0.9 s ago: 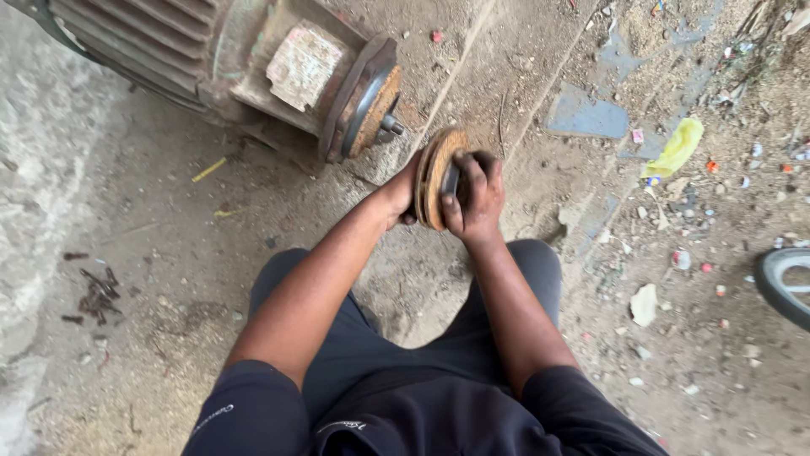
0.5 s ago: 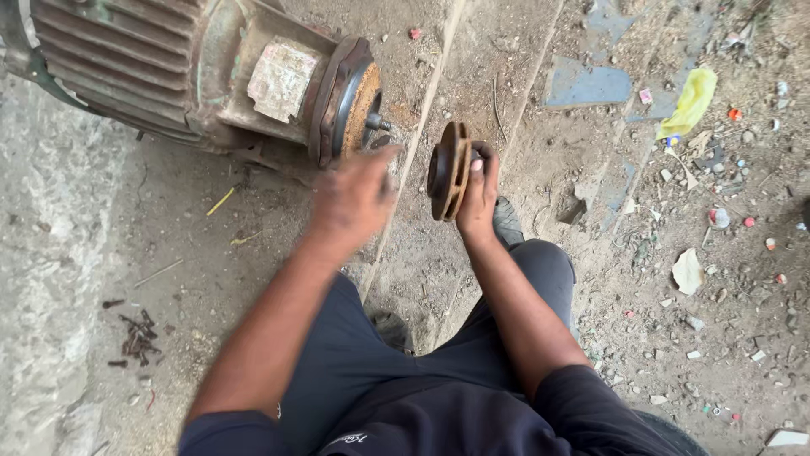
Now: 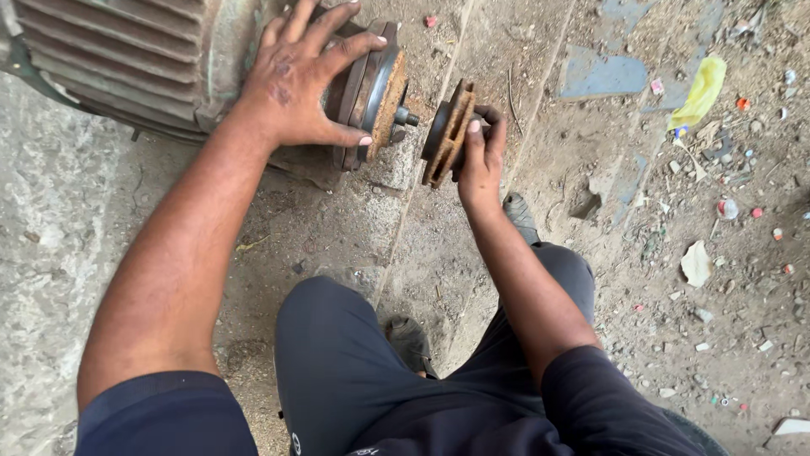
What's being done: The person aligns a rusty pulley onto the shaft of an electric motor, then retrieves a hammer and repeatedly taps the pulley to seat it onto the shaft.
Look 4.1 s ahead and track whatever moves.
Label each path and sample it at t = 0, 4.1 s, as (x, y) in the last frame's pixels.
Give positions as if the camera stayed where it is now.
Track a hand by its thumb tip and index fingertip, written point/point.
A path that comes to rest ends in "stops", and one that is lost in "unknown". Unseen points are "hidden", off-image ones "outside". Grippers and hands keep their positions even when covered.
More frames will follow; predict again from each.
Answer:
rusty round pulley (impeller): (449, 133) (483, 133)
right hand: (475, 126)/(478, 111) (525, 125)/(509, 106)

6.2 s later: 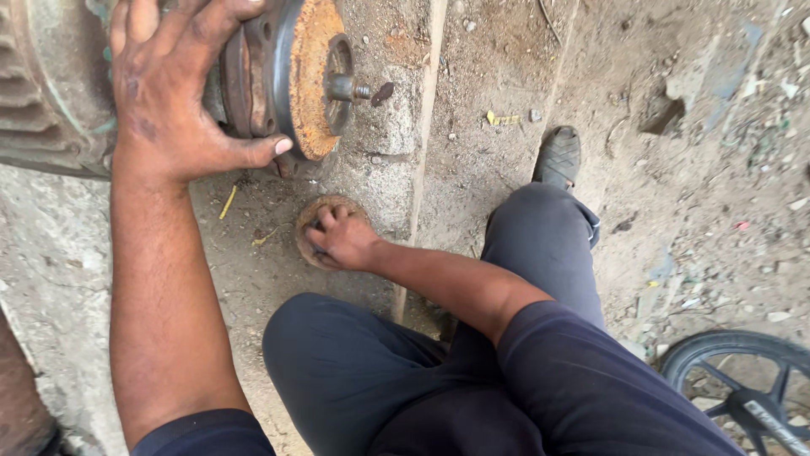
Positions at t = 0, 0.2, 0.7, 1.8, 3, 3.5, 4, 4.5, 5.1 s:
left hand: (288, 147)/(242, 21) (288, 151)/(242, 19) (287, 148)/(243, 16) (292, 110)/(265, 28) (293, 101)/(267, 24) (299, 116)/(259, 21) (287, 118)/(260, 58) (291, 114)/(267, 51) (286, 101)/(260, 84)
right hand: (320, 259)/(308, 229) (318, 270)/(297, 243) (307, 242)/(313, 219) (329, 103)/(335, 130) (343, 109)/(347, 113) (341, 106)/(344, 125) (343, 117)/(345, 103) (336, 109)/(335, 108) (339, 119)/(341, 89)

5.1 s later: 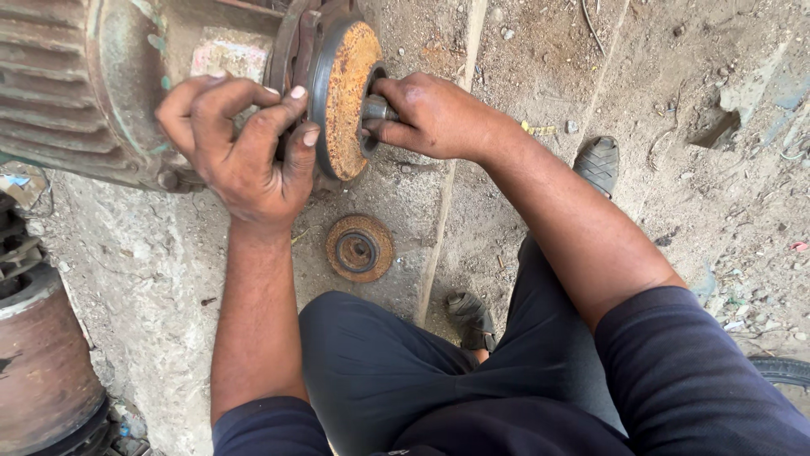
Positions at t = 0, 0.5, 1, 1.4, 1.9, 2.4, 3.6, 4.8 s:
left hand: (322, 128)/(298, 107) (327, 155)/(300, 165) (324, 167)/(312, 188) (340, 152)/(295, 132) (357, 154)/(312, 75) (353, 173)/(316, 101) (339, 172)/(314, 159) (344, 190)/(303, 155)
right hand: (372, 134)/(375, 104) (375, 137)/(384, 100) (376, 137)/(389, 100) (382, 135)/(388, 94) (380, 139)/(387, 102) (383, 136)/(388, 100) (392, 136)/(402, 102) (406, 128)/(418, 96)

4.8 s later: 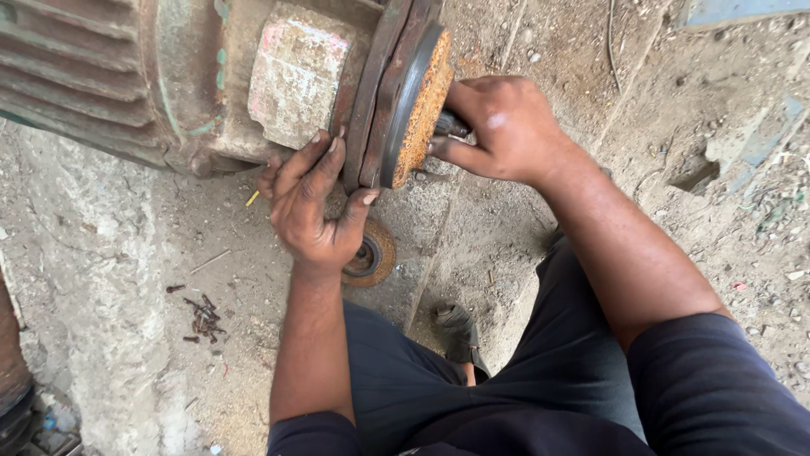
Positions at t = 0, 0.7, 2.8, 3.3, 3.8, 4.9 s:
left hand: (376, 190)/(337, 146) (370, 186)/(331, 150) (394, 187)/(350, 153) (390, 188)/(349, 155) (384, 183)/(348, 150) (405, 141)/(357, 85)
right hand: (442, 133)/(457, 101) (431, 3)/(414, 31) (434, 35)/(436, 38) (431, 35)/(426, 33) (470, 37)/(462, 20) (449, 191)/(473, 152)

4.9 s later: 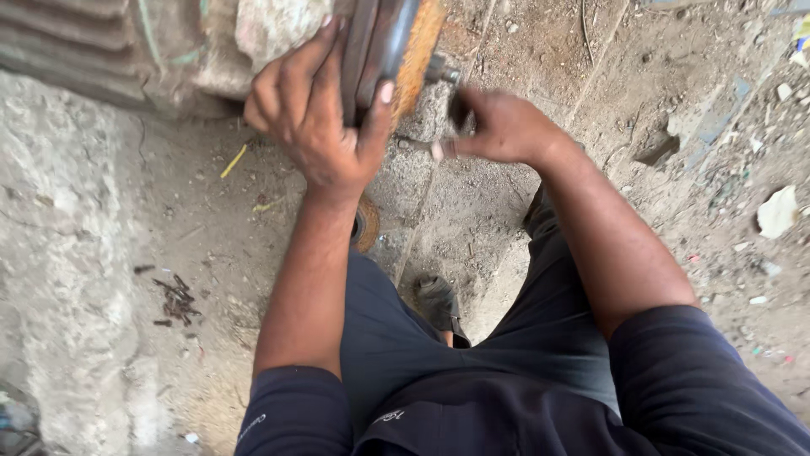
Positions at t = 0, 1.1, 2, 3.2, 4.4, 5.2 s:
rusty round pulley (impeller): (361, 224) (408, 214) (522, 92) (481, 71) (557, 88) (478, 76)
left hand: (392, 89)/(342, 31) (354, 132)/(319, 68) (384, 150)/(359, 96) (360, 107)/(384, 35) (349, 115)/(388, 30) (369, 96)/(382, 31)
right hand: (432, 155)/(454, 117) (420, 188)/(413, 168) (579, 86)/(543, 64) (581, 101)/(548, 51) (601, 92)/(586, 67) (565, 103)/(546, 56)

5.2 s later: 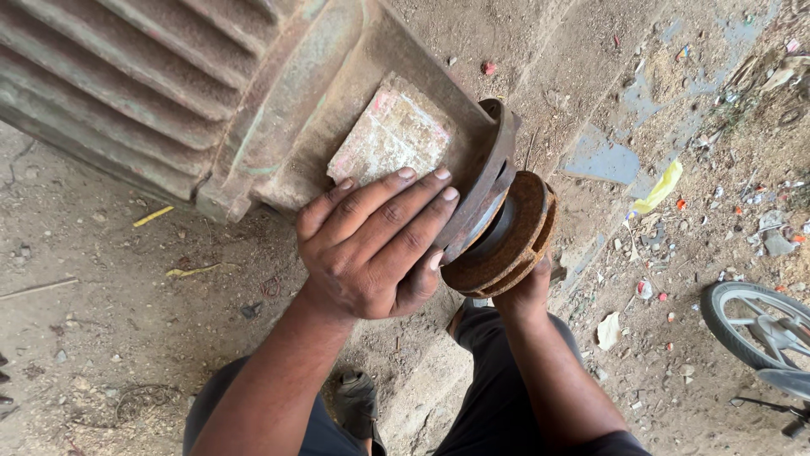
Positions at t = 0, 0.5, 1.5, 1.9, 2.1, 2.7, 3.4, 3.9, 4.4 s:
rusty round pulley (impeller): (501, 236) (501, 238) (509, 232) (520, 235) (524, 236) (550, 242) (522, 230) (506, 201) (494, 217)
left hand: (438, 251)/(452, 191) (437, 252)/(450, 189) (454, 252)/(454, 167) (448, 256)/(455, 177) (442, 257)/(455, 181) (441, 267)/(462, 187) (442, 253)/(449, 178) (520, 241)/(518, 115) (495, 252)/(488, 153)
right hand: (541, 260)/(516, 207) (538, 270)/(510, 217) (521, 263)/(533, 203) (530, 274)/(533, 213) (535, 272)/(530, 216) (526, 230)/(522, 220) (503, 259)/(534, 208) (477, 229)/(508, 173) (618, 226)/(600, 174)

